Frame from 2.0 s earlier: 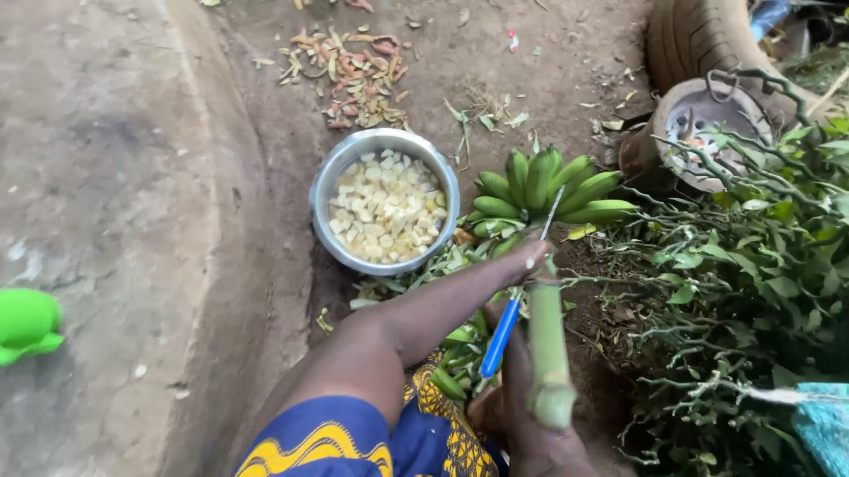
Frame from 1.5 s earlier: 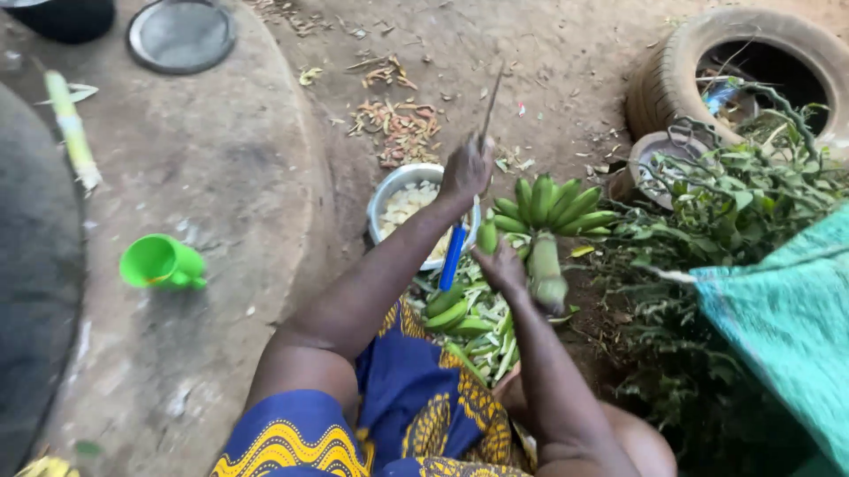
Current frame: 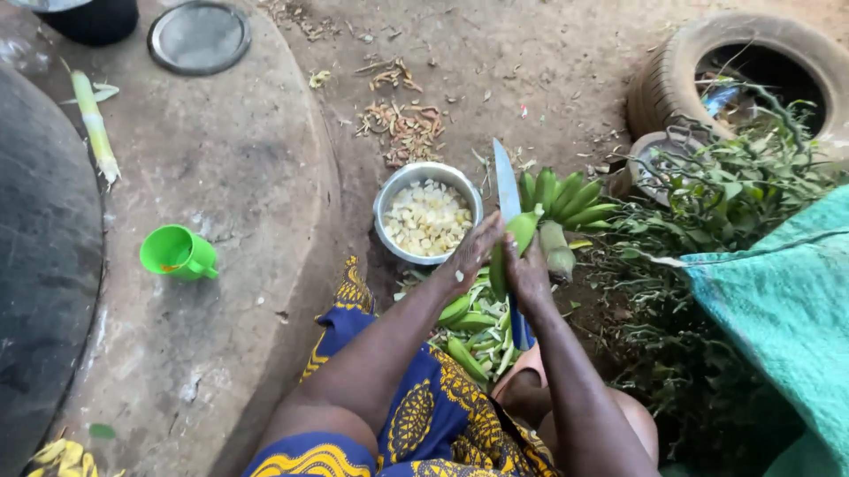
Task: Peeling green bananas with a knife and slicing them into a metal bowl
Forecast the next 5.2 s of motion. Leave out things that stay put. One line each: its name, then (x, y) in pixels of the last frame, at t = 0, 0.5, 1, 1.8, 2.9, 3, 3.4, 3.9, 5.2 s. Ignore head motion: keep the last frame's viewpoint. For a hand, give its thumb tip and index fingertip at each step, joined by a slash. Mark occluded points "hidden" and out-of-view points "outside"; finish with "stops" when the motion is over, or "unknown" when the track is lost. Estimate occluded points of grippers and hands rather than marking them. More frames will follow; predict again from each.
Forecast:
blue-handled knife: (512, 238) (540, 232) (521, 277) (822, 160) (740, 204) (731, 226) (554, 280) (557, 257) (574, 245)
single green banana: (511, 248) (477, 236) (503, 271) (495, 242) (492, 246) (493, 252) (509, 244) (528, 259) (536, 248)
left hand: (479, 241)/(501, 214) (481, 214)/(485, 222) (506, 225)/(501, 231) (499, 224)/(489, 227) (493, 233)/(485, 229) (497, 242)/(487, 230) (526, 270)/(518, 233) (543, 265)/(540, 247) (518, 263)/(525, 233)
right hand: (505, 233)/(512, 229) (523, 227)/(526, 214) (510, 295)/(527, 251) (794, 168)/(826, 158) (753, 197)/(754, 196) (737, 211)/(743, 199) (552, 266)/(555, 257) (508, 264)/(541, 265) (523, 262)/(561, 255)

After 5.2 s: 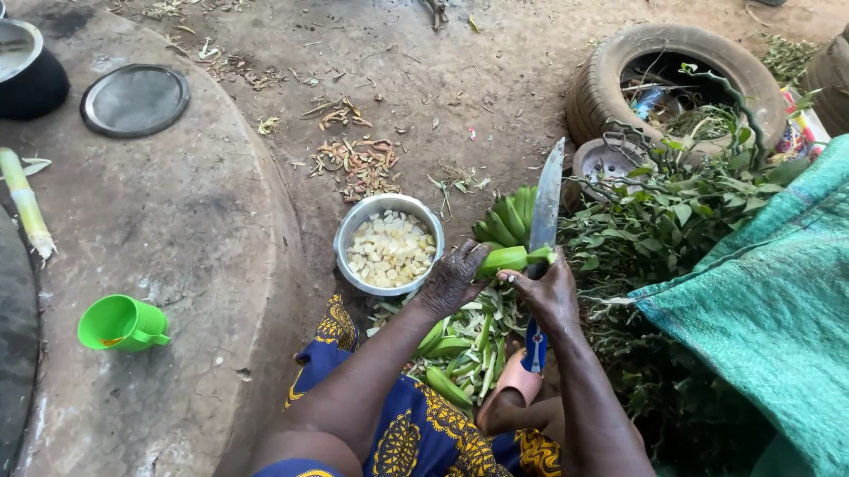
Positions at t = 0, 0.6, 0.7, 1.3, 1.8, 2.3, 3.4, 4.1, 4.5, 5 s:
blue-handled knife: (540, 254) (503, 252) (514, 258) (496, 280) (483, 284) (488, 278) (533, 255) (496, 273) (486, 281) (521, 253)
single green banana: (505, 261) (502, 254) (502, 258) (480, 269) (482, 262) (482, 262) (489, 269) (480, 269) (478, 260) (476, 258)
left hand: (490, 278)/(493, 248) (486, 277)/(480, 243) (497, 288)/(489, 248) (496, 278)/(498, 250) (481, 238)/(492, 226) (466, 236)/(467, 238) (486, 250)/(500, 244) (474, 252)/(477, 246) (472, 247)/(477, 244) (469, 232)/(480, 245)
right hand: (493, 277)/(529, 266) (500, 255)/(510, 281) (514, 258)/(515, 281) (469, 290)/(492, 295) (464, 295)/(487, 300) (465, 294)/(491, 282) (523, 255)/(521, 270) (474, 279)/(493, 292) (463, 284)/(484, 300) (486, 264)/(510, 264)

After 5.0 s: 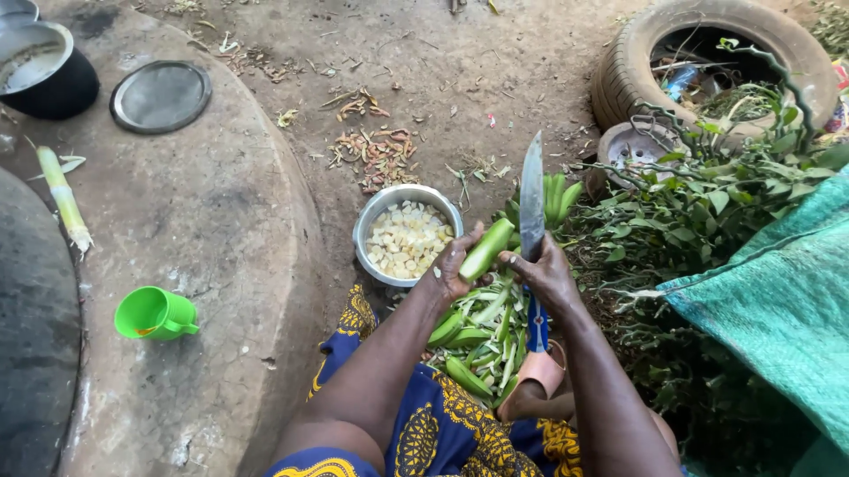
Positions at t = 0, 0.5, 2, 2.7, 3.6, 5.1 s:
blue-handled knife: (532, 244) (526, 247) (546, 243) (533, 252) (505, 263) (545, 241)
left hand: (479, 224)/(491, 236) (493, 240)/(499, 247) (490, 238)/(503, 236) (491, 247)/(502, 242) (490, 234)/(496, 229) (505, 245)/(511, 229)
right hand: (495, 255)/(521, 255) (495, 259)/(515, 262) (514, 257)/(534, 253) (503, 261)/(526, 261) (491, 261)/(497, 279) (501, 253)/(532, 247)

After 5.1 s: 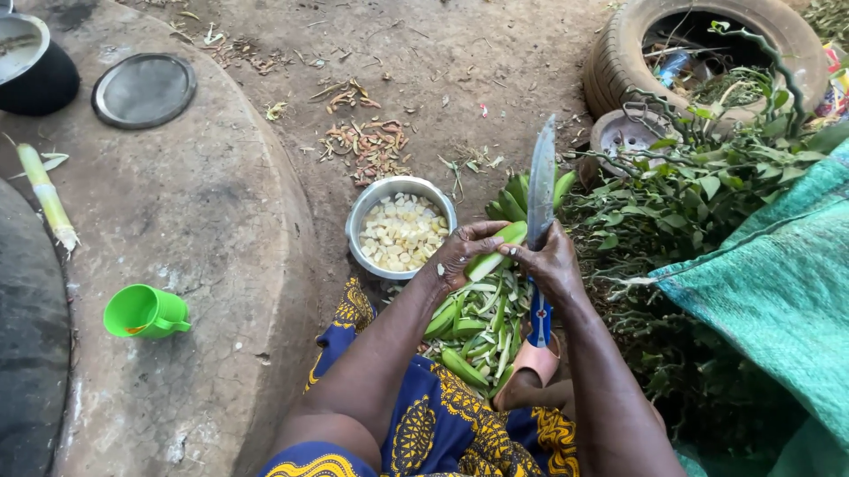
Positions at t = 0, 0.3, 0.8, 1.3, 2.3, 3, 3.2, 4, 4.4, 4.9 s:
blue-handled knife: (539, 236) (538, 235) (504, 252) (488, 265) (540, 233) (525, 239) (526, 239) (533, 234) (523, 238) (503, 245)
single green banana: (496, 250) (496, 250) (489, 247) (486, 239) (487, 248) (484, 257) (485, 256) (484, 255) (482, 256) (479, 249)
left hand: (499, 239)/(505, 223) (501, 237)/(507, 221) (494, 229)/(494, 218) (433, 196)/(491, 206) (479, 220)/(498, 229) (483, 242)/(495, 234) (483, 241)/(494, 232) (484, 240)/(497, 234) (483, 239)/(495, 233) (482, 229)/(490, 222)
right hand: (494, 248)/(526, 242) (499, 247)/(527, 242) (496, 242)/(495, 264) (467, 267)/(483, 277) (494, 254)/(525, 240) (492, 261)/(508, 252) (493, 259)/(507, 244) (492, 258)/(521, 243) (494, 251)/(514, 247) (472, 263)/(500, 257)

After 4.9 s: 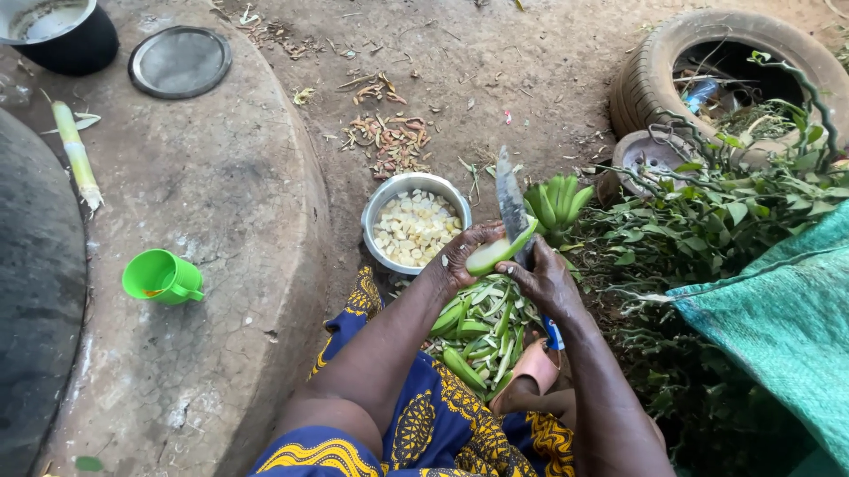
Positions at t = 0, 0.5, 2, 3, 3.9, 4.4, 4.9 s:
blue-handled knife: (523, 248) (517, 250) (514, 254) (539, 241) (506, 265) (494, 271) (550, 243)
single green banana: (496, 250) (497, 245) (501, 237) (503, 240) (500, 234) (495, 231) (504, 253)
left hand: (501, 231)/(510, 225) (505, 221)/(509, 216) (504, 217)/(509, 211) (504, 218)/(511, 218) (501, 216)/(505, 213) (489, 208)/(496, 202) (505, 235)/(517, 227)
right hand: (491, 263)/(518, 260) (479, 268)/(511, 261) (492, 258)/(509, 270) (495, 263)/(522, 247) (486, 265)/(509, 254) (481, 265)/(502, 292) (505, 264)/(533, 259)

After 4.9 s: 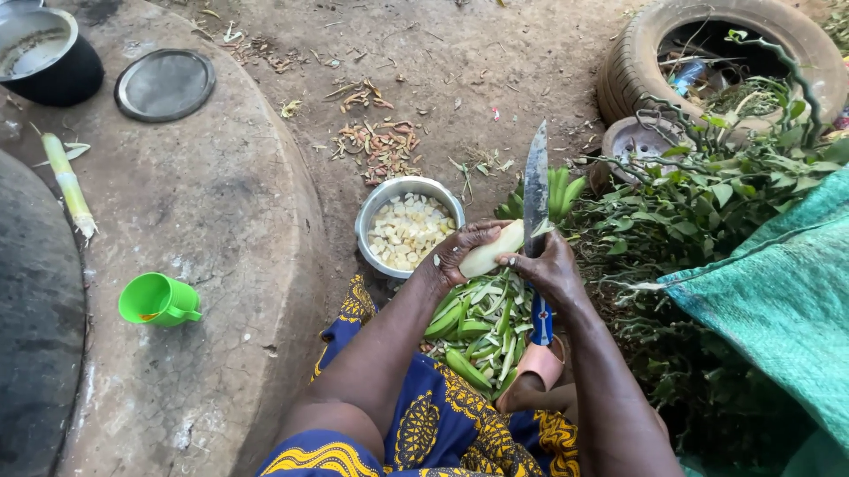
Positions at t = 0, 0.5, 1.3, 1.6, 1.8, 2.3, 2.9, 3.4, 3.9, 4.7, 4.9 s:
blue-handled knife: (536, 236) (512, 247) (544, 234) (543, 232) (538, 234) (519, 243) (494, 254) (481, 264) (527, 236) (484, 260) (482, 264)
single green banana: (494, 249) (488, 251) (492, 240) (495, 246) (494, 247) (492, 247) (489, 242) (480, 229) (487, 234) (488, 226) (483, 223)
left hand: (492, 231)/(505, 223) (489, 226)/(491, 219) (474, 206)/(503, 211) (489, 226)/(508, 220) (488, 229)/(507, 222) (494, 230)/(504, 218) (487, 221)/(493, 218) (473, 203)/(483, 211) (486, 210)/(501, 205) (485, 207)/(495, 201) (469, 198)/(486, 202)
right hand: (493, 261)/(520, 254) (494, 252)/(509, 260) (523, 228)/(529, 237) (504, 243)/(527, 236) (506, 241)/(522, 239) (508, 233)/(507, 261) (483, 256)/(498, 278) (469, 263)/(487, 262) (492, 244)/(516, 256) (468, 262)/(491, 281) (469, 272)/(491, 283)

